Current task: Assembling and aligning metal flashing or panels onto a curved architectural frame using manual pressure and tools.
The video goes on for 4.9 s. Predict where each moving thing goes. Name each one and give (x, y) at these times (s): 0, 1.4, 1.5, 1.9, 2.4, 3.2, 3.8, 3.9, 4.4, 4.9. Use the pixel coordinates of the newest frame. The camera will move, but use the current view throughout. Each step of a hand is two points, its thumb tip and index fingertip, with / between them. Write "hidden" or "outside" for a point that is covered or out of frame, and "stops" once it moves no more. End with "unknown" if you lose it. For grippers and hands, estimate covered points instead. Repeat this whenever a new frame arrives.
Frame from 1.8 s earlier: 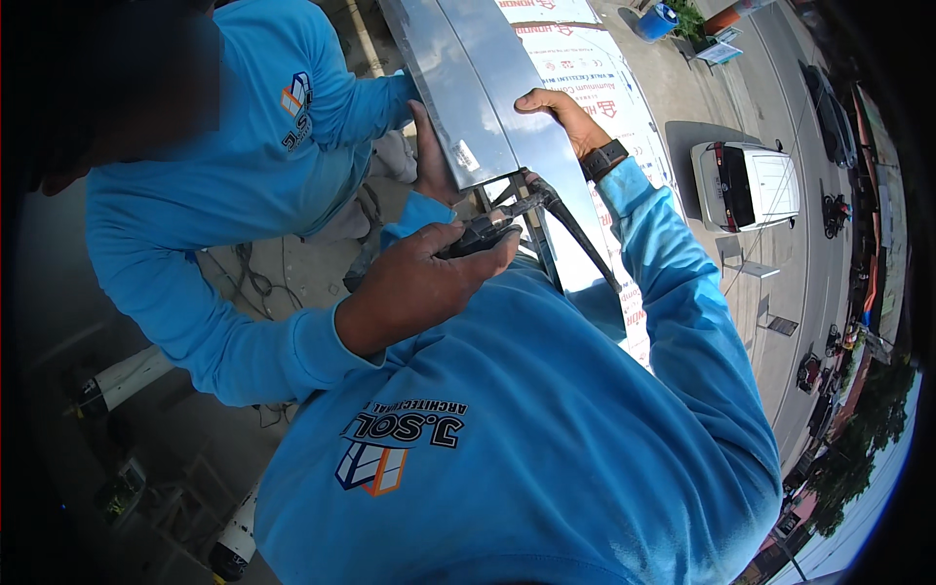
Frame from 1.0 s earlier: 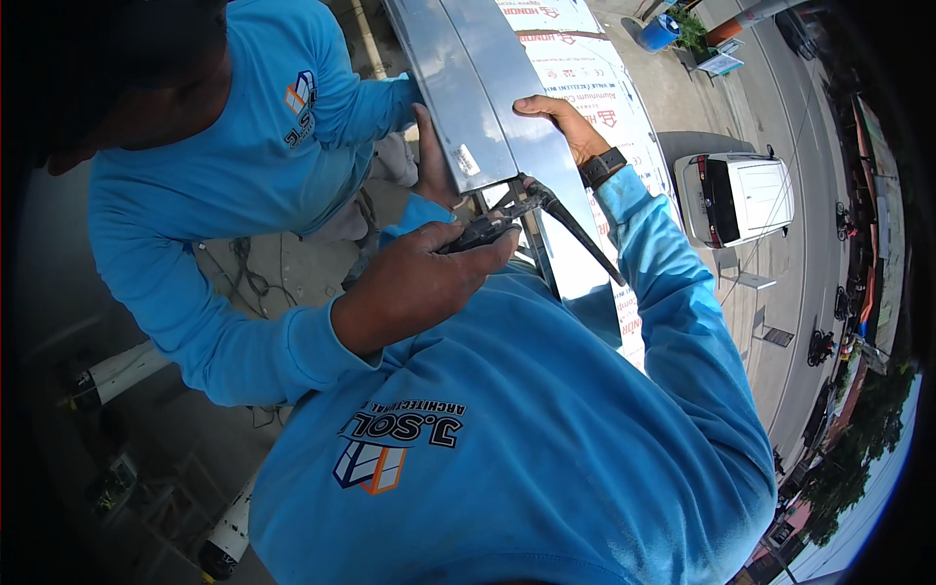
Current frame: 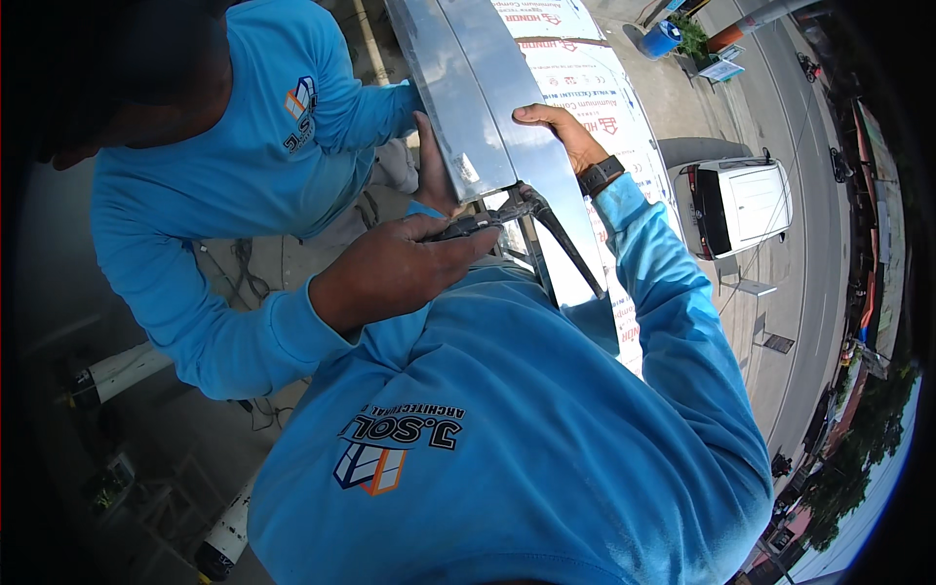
long stainless steel rail: (468, 91) (473, 86) (473, 86) (474, 85) (475, 85) (474, 87) (473, 89) (469, 89) (470, 96) (448, 48)
left hand: (452, 254)/(488, 236) (463, 261)/(497, 243) (468, 263)/(501, 242) (470, 260)/(505, 237) (469, 262)/(504, 235) (449, 253)/(461, 252) (428, 112)/(477, 108) (424, 116)/(473, 110) (425, 117)/(483, 115) (433, 121)/(486, 119)

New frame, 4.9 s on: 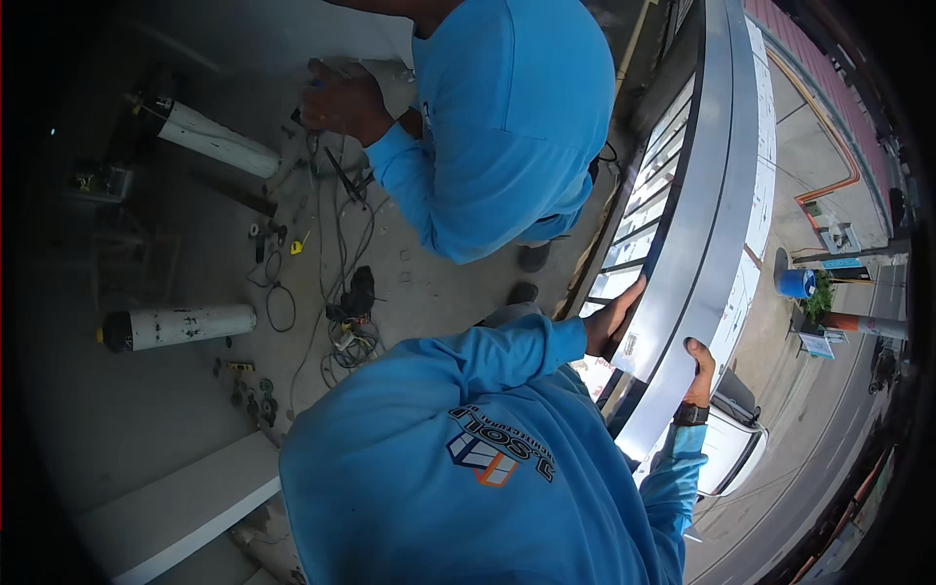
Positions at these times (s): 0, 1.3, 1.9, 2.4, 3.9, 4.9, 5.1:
long stainless steel rail: (699, 234) (717, 187) (712, 198) (711, 198) (705, 220) (706, 212) (705, 211)
left hand: (645, 279)/(670, 306) (653, 286)/(676, 319) (655, 293)/(677, 324) (652, 290)/(674, 317) (654, 286)/(676, 301) stops
right hand: (692, 343)/(679, 327) (703, 348)/(684, 327) (709, 354)/(688, 331) (705, 349)/(687, 332) (703, 342)/(686, 319) (711, 341)/(693, 327) (711, 342)/(692, 328)

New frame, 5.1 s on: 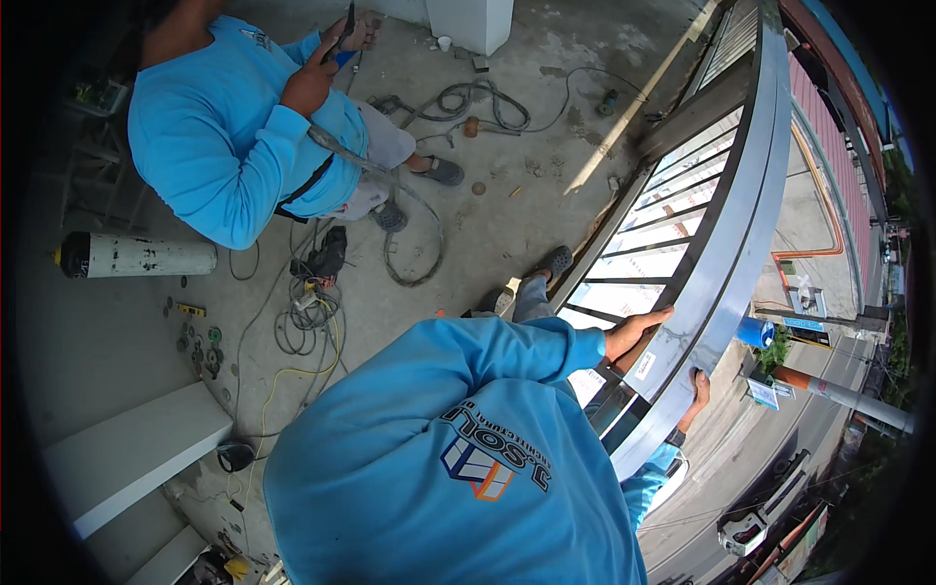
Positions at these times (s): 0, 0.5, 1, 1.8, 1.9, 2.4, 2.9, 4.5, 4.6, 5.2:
long stainless steel rail: (728, 252) (731, 257) (729, 257) (728, 255) (729, 258) (730, 261) (729, 259) (729, 264) (728, 264) (681, 326)

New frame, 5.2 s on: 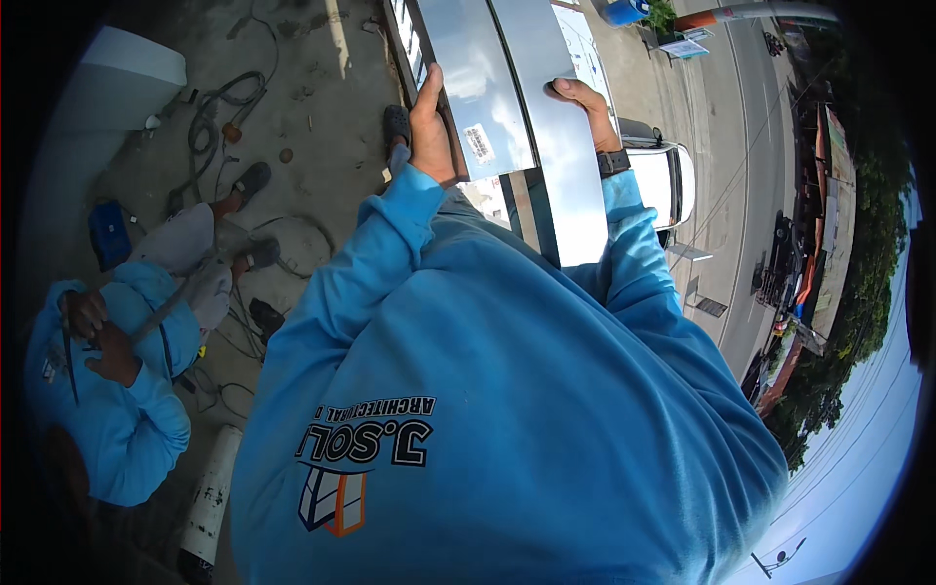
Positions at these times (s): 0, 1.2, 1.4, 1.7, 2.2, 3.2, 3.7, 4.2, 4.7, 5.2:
long stainless steel rail: (490, 66) (459, 4) outside outside outside (462, 47) (476, 51) (481, 33) stops
left hand: (432, 67)/(483, 70) (433, 71)/(486, 68) (445, 63)/(496, 61) (441, 64)/(490, 54) (439, 59)/(491, 52) (415, 62)/(467, 60) (353, 203)/(384, 186) (385, 148)/(443, 170) (445, 136)/(495, 182) (389, 178)/(430, 197)
right hand: (559, 85)/(543, 86) (551, 91)/(533, 79) (572, 84)/(535, 80) (579, 77)/(542, 81) (578, 69)/(541, 77) (544, 93)/(519, 85) (546, 93)/(514, 93) (548, 94)/(513, 95) (542, 102)/(525, 96) (546, 104)/(502, 94)

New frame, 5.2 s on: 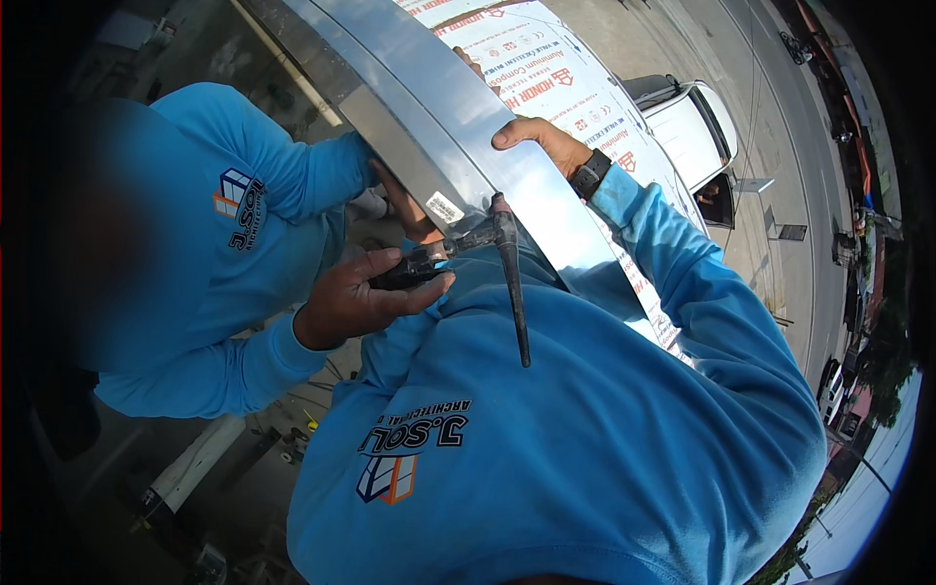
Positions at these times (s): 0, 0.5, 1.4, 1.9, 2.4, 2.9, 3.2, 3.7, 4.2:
left hand: (396, 268)/(438, 270) (402, 264)/(459, 269) (424, 287)/(465, 275) (440, 304)/(470, 297) (436, 300)/(479, 287) (421, 295)/(426, 294) (399, 291)/(410, 285) (402, 282)/(409, 283) (396, 277)/(406, 280)
right hand: (502, 140)/(468, 143) (501, 137)/(470, 143) (502, 137)/(474, 142) (501, 138)/(473, 149) (504, 152)/(476, 136) (505, 137)/(477, 142) (504, 138)/(475, 141) (512, 190)/(490, 141) (506, 141)/(481, 143)

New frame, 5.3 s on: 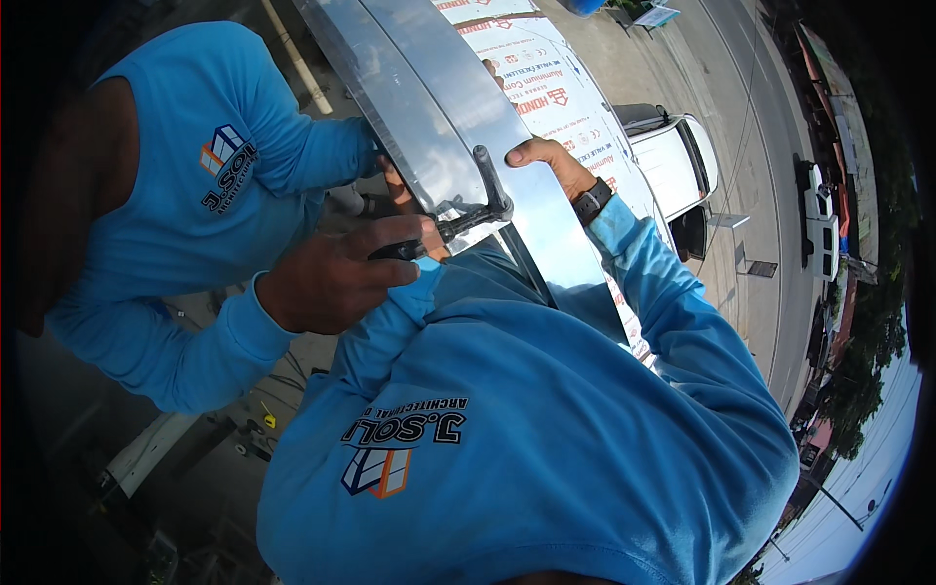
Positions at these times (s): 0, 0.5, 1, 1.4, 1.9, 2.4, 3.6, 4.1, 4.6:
long stainless steel rail: (427, 114) (422, 92) (380, 29) (365, 22) (367, 27) (396, 12) (366, 22) (337, 39) (377, 13)
left hand: (375, 281)/(391, 279) (394, 150)/(447, 131) (384, 145)/(433, 124) (385, 137)/(445, 116) (396, 139)/(452, 112) (411, 125)/(465, 118) (399, 130)/(446, 114) (402, 131)/(461, 109) (408, 126)/(465, 108)
right hand: (516, 156)/(486, 159) (528, 150)/(494, 144) (563, 119)/(552, 125) (568, 122)/(560, 112) (571, 133)/(564, 115) (596, 134)/(586, 110) (580, 137)/(568, 116) unknown

